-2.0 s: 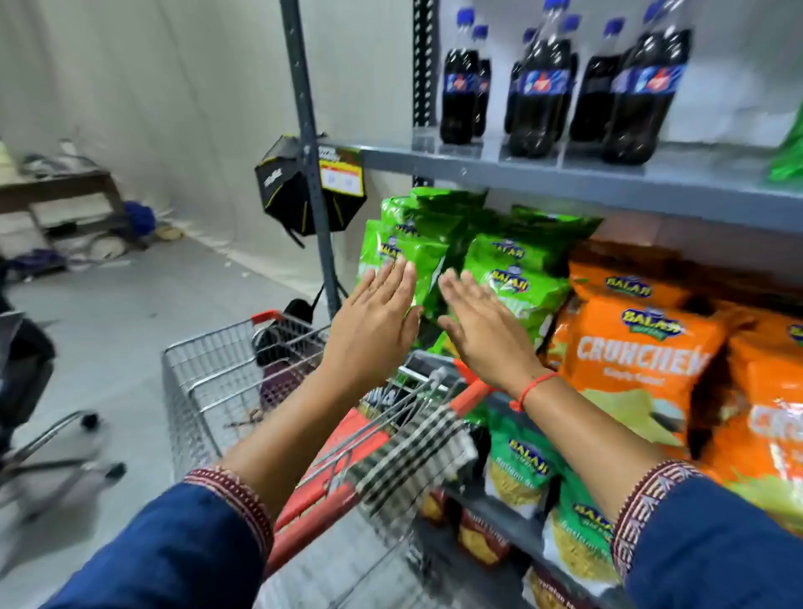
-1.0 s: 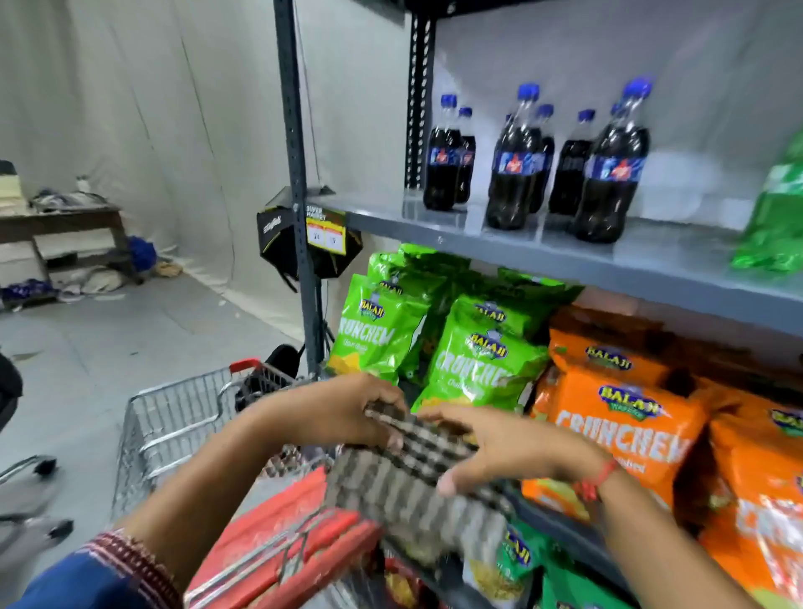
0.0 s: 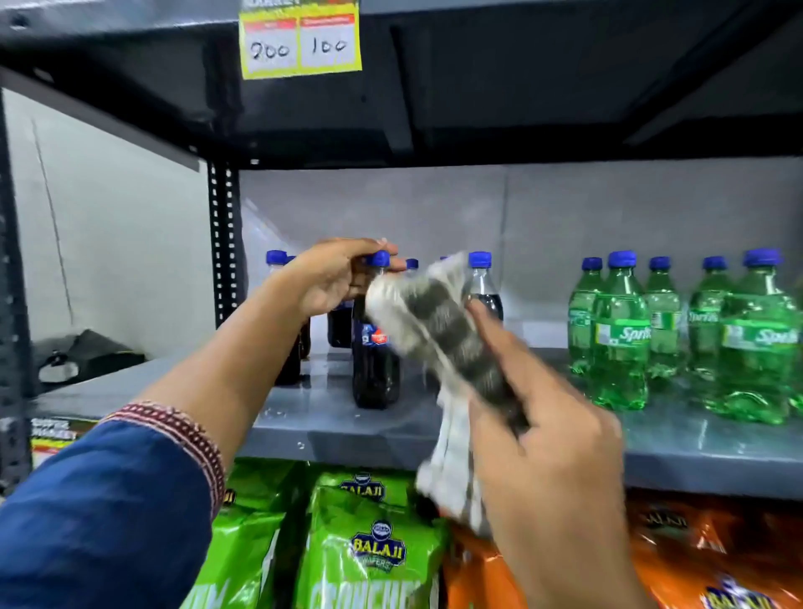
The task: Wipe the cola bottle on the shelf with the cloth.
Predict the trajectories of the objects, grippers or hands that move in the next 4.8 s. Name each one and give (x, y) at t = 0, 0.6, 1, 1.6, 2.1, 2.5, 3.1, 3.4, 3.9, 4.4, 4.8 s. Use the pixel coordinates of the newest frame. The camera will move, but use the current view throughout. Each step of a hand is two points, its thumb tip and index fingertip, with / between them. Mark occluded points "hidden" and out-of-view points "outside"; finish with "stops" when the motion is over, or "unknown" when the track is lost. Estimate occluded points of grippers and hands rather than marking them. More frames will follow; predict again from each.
checkered cloth: (445, 370) (367, 356) (378, 359) (371, 359) (373, 333) (372, 339) (397, 371) (492, 342) (483, 348) stops
left hand: (381, 246)/(393, 257) (387, 247)/(402, 259) (386, 245)/(404, 257) (386, 246)/(404, 257) (386, 246)/(403, 258) (386, 247)/(403, 259) (385, 247)/(398, 250) (475, 187)/(477, 184) (504, 244)/(505, 260) stops
right hand: (467, 389)/(446, 289) (352, 369)/(330, 325) (380, 372)/(334, 353) (376, 382)/(338, 356) (379, 370)/(344, 343) (382, 382)/(345, 335) (408, 390)/(386, 394) (512, 367)/(472, 353) (488, 398)/(452, 348) (483, 387)/(450, 345) (490, 386)/(453, 346)

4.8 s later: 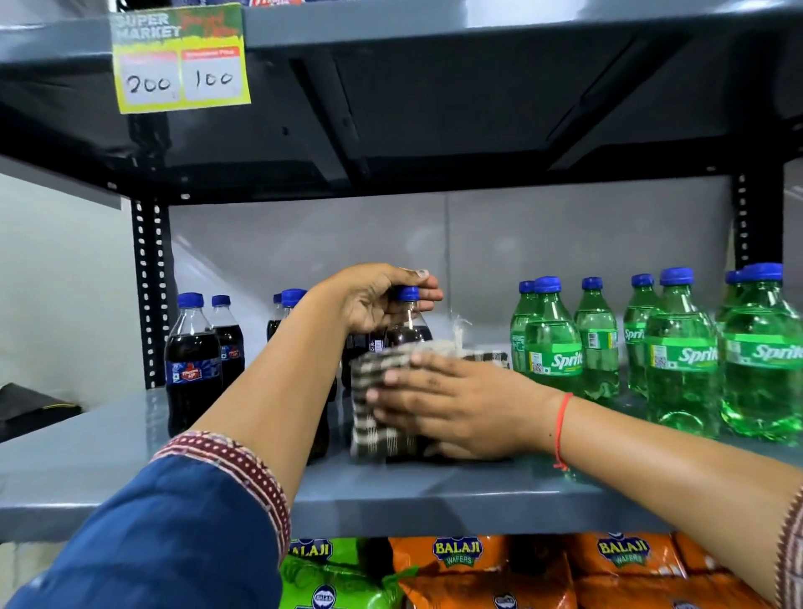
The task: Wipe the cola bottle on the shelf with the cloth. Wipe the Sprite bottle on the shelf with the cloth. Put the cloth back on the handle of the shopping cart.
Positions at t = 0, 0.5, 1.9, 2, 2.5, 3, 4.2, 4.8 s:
checkered cloth: (404, 396) (406, 393) (549, 389) (546, 362) (545, 358) (555, 403) outside outside
left hand: (427, 278)/(438, 288) (427, 278)/(438, 288) (563, 274)/(568, 283) (565, 275)/(570, 286) (563, 276)/(569, 287) (571, 273)/(571, 285) outside unknown
right hand: (423, 428)/(381, 387) (427, 420)/(382, 379) (570, 430)/(534, 384) (561, 416)/(527, 371) (562, 407)/(524, 376) (581, 434)/(566, 427) outside outside

